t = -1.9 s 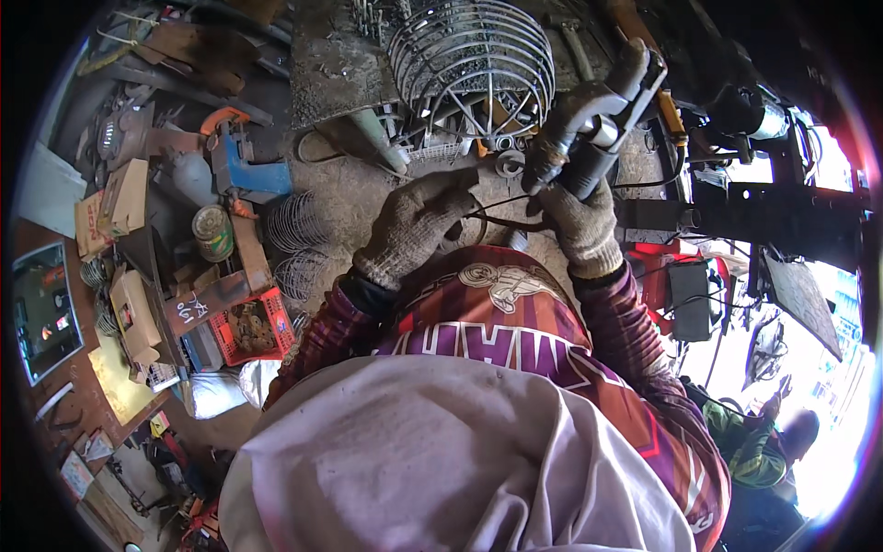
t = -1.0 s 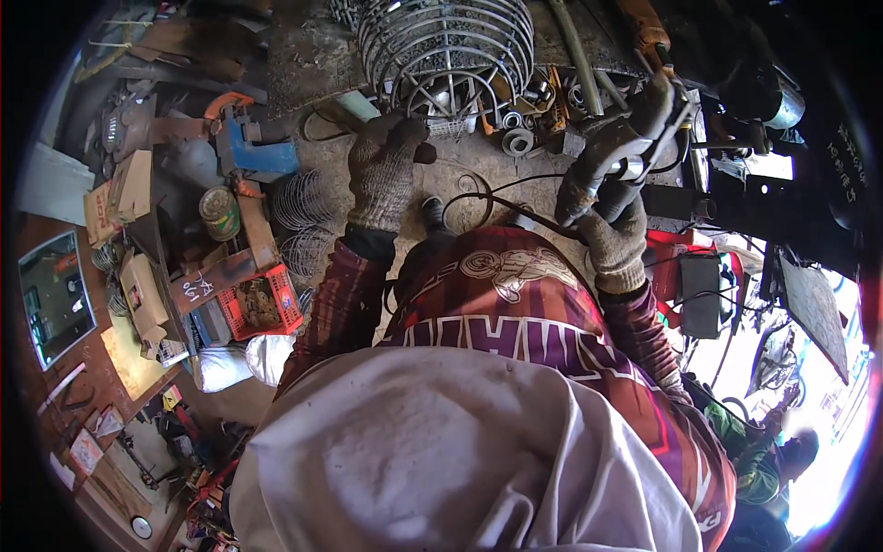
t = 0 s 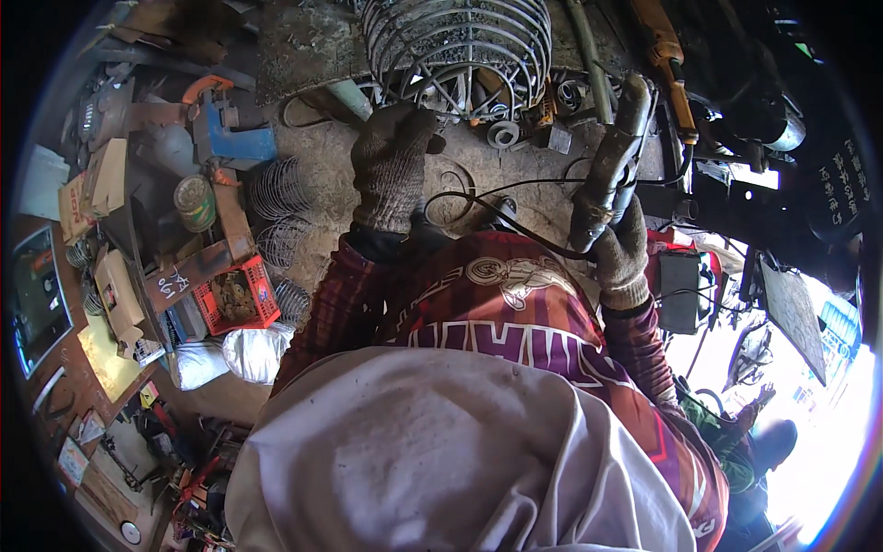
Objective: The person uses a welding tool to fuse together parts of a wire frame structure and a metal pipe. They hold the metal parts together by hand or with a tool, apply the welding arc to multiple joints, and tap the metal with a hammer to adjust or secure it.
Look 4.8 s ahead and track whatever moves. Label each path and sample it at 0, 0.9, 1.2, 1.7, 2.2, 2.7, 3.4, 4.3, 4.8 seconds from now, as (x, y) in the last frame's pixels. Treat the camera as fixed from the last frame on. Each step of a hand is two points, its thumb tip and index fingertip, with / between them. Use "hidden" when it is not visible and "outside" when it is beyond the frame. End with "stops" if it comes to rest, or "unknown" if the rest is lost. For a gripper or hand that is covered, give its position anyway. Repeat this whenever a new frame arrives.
welding electrode holder: (614, 166) (619, 140) (618, 142) (616, 142) (591, 117) (586, 115) (578, 115) stops
right hand: (592, 218)/(597, 185) (618, 192)/(607, 154) (616, 191)/(610, 155) (612, 190)/(611, 150) (609, 166)/(605, 115) (612, 159)/(609, 107) (601, 157)/(600, 103) (603, 160)/(598, 103) (610, 178)/(600, 111)

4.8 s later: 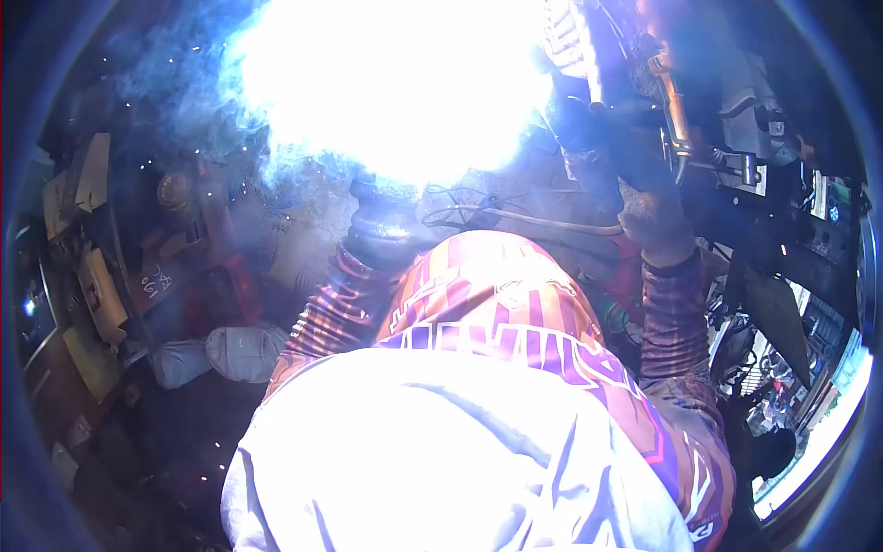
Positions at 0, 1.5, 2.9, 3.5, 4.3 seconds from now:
welding electrode holder: (577, 127) (569, 123) (577, 139) (569, 130) (557, 118)
right hand: (607, 187)/(601, 121) (610, 169)/(594, 115) (603, 163)/(581, 130) (593, 165)/(590, 117) (582, 157)/(581, 107)

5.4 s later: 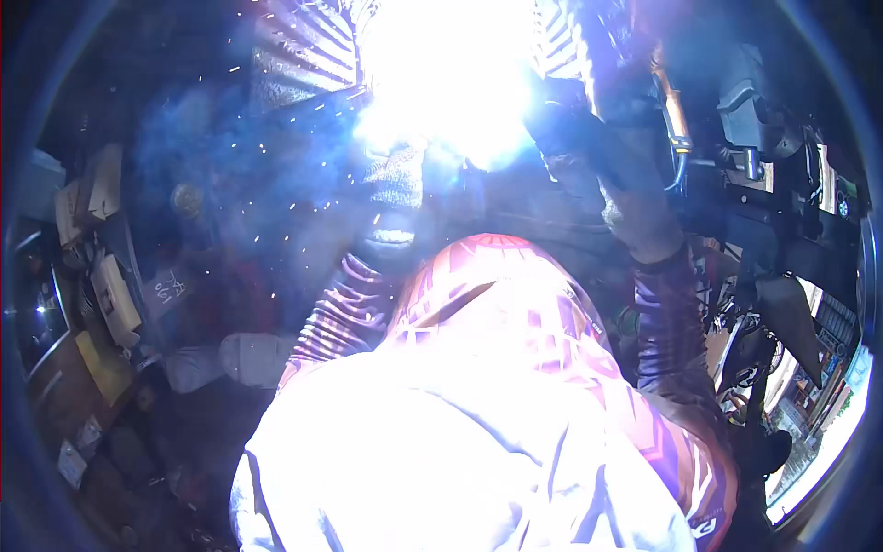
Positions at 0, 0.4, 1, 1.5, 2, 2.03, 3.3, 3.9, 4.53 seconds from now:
welding electrode holder: (563, 135) (668, 116) (723, 185) (760, 199) (769, 164) (768, 165) (758, 167) stops
left hand: (420, 132)/(416, 125) (417, 127)/(414, 123) (402, 135)/(398, 131) (399, 129)/(399, 126) (401, 132)/(393, 122) (403, 132)/(395, 122) (393, 129)/(419, 118) (392, 128)/(423, 112) (404, 126)/(424, 105)
right hand: (592, 164)/(581, 134) (636, 148)/(654, 115) (704, 224)/(693, 187) (786, 205)/(781, 208) (763, 140)/(764, 170) (762, 142)/(763, 172) (489, 138)/(519, 109) (491, 134)/(516, 114) (495, 126)/(516, 110)

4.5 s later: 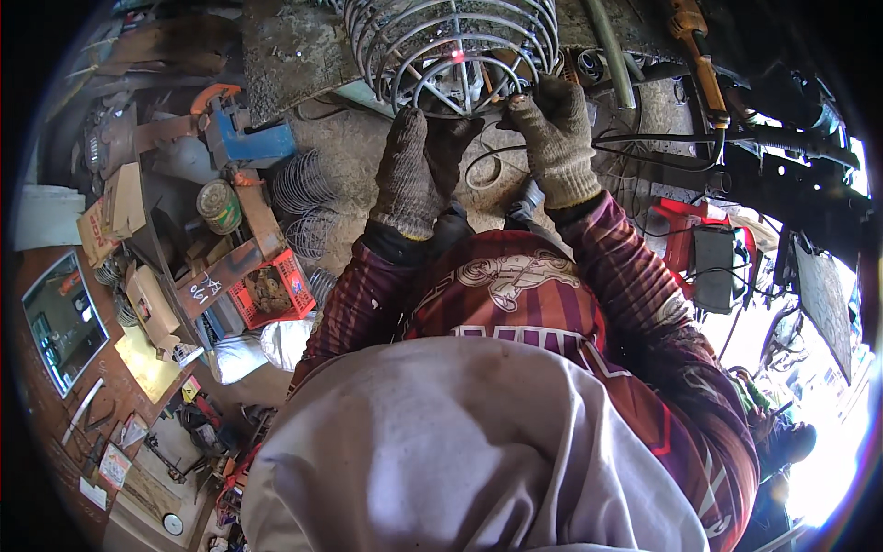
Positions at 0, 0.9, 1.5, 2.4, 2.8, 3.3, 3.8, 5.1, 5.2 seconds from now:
left hand: (411, 112)/(432, 87) (419, 118)/(447, 90) (423, 111)/(450, 97) (392, 137)/(421, 123) (394, 129)/(414, 113) (394, 165)/(406, 155) (394, 129)/(409, 119) (397, 244)/(390, 250) (401, 225)/(398, 227)
right hand: (511, 102)/(533, 82) (526, 113)/(509, 113) (537, 103)/(507, 90) (547, 118)/(517, 130) (521, 107)/(497, 116) (550, 169)/(544, 174) (513, 114)/(516, 112) (588, 262)/(593, 259) (577, 246)/(583, 242)

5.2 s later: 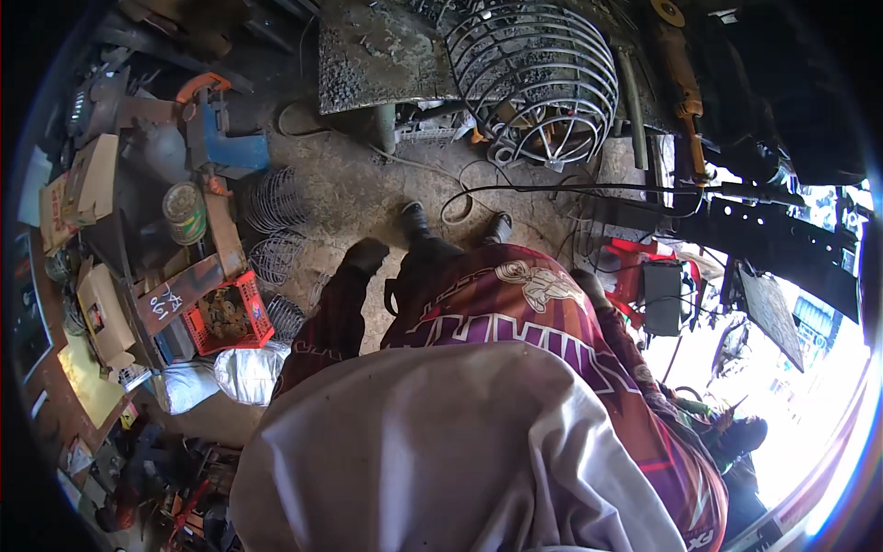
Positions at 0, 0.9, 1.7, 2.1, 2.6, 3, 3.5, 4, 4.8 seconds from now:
left hand: (389, 252)/(384, 255) (339, 259)/(338, 248) (405, 300)/(401, 292) (424, 258)/(415, 254) (370, 251)/(364, 250) (444, 189)/(437, 185) (499, 146)/(476, 147) (505, 145)/(484, 146) (393, 255)/(389, 251)
right hand: (560, 280)/(562, 277) (530, 267)/(527, 268) (559, 253)/(557, 257) (558, 248)/(556, 253) (530, 264)/(527, 263) (552, 207)/(551, 197) (560, 163)/(568, 152) (553, 155)/(564, 153) (551, 298)/(552, 293)

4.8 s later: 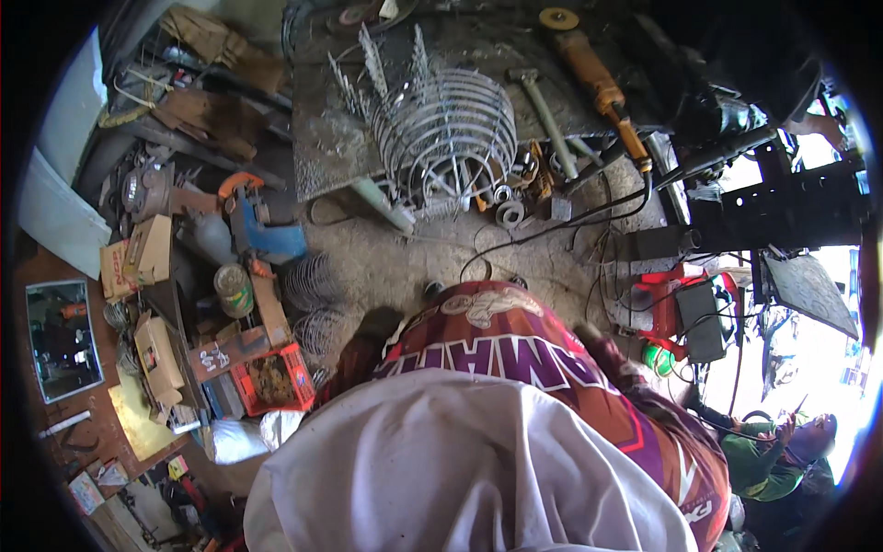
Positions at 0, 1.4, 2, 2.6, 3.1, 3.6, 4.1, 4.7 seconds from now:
left hand: (402, 320)/(399, 318) (344, 133)/(332, 118) (318, 137)/(303, 125) (313, 128)/(304, 124) (311, 132)/(292, 132) (316, 137)/(299, 130) stops
right hand: (563, 338)/(565, 334) (529, 334)/(532, 337) (533, 352)/(530, 356) (524, 400)/(527, 400) (530, 360)/(531, 361) (534, 370)/(534, 372) stops

